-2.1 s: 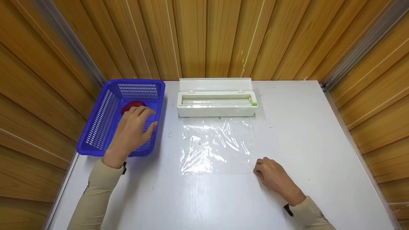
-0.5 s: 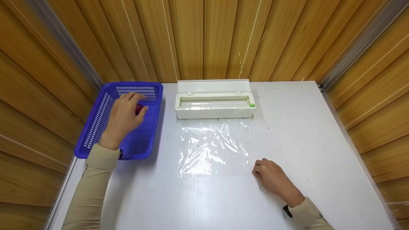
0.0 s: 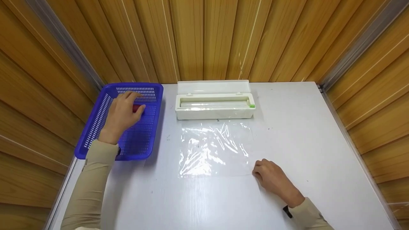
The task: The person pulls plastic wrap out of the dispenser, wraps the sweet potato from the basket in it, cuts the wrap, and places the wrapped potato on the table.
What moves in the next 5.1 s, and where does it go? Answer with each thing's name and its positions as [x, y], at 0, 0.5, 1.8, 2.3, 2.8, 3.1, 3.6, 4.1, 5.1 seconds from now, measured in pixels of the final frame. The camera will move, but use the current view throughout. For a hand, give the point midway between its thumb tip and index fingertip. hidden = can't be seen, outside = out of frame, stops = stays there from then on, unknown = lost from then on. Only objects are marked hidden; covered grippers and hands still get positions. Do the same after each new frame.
left hand: [146, 102] [144, 101] [141, 105] [141, 107] [141, 108] [141, 109] [140, 110] stops

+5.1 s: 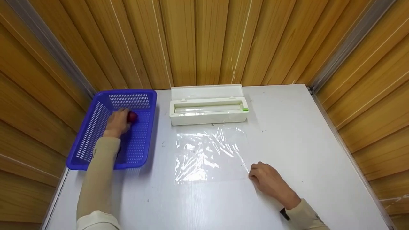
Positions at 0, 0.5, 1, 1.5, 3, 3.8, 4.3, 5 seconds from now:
purple-red sweet potato: [129, 118] [128, 117] [127, 116] [125, 116] [132, 115] [140, 116] [144, 116] [151, 116]
left hand: [132, 119] [131, 120] [131, 118] [128, 118] [137, 117] [145, 117] [150, 116] [158, 117]

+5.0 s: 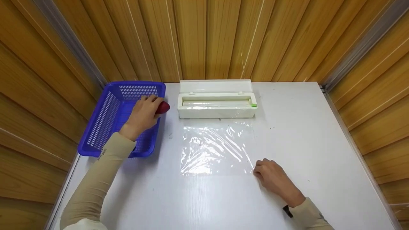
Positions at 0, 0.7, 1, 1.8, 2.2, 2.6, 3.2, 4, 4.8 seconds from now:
purple-red sweet potato: [160, 108] [168, 110] [172, 112] [182, 115] [187, 118] [192, 120] [199, 122] [206, 125] [212, 127]
left hand: [166, 109] [174, 111] [178, 113] [188, 117] [193, 119] [198, 122] [205, 124] [212, 127] [219, 129]

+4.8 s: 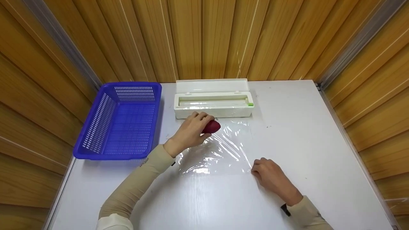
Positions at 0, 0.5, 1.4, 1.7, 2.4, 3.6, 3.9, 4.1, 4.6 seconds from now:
purple-red sweet potato: [209, 127] [212, 129] [215, 135] [216, 137] [218, 139] stops
left hand: [216, 129] [219, 130] [222, 137] [223, 139] [226, 141] stops

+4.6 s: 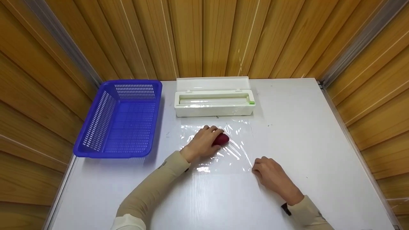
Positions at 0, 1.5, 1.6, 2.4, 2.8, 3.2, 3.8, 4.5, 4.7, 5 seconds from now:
left hand: [225, 141] [221, 140] [220, 140] [209, 142] [202, 145] [197, 151] [193, 165] [187, 174] stops

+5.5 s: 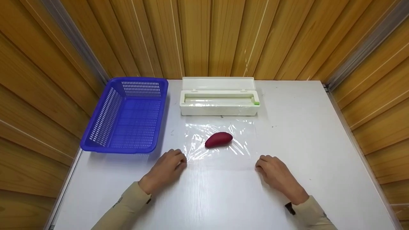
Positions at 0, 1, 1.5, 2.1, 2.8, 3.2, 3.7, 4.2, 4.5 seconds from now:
clear plastic wrap sheet: [220, 144] [220, 139] [221, 136] stops
left hand: [189, 166] [188, 157] [188, 150] [187, 140] [188, 132] [189, 129] stops
right hand: [261, 171] [266, 160] [266, 153] [264, 142] [262, 135] [261, 132] [259, 131] stops

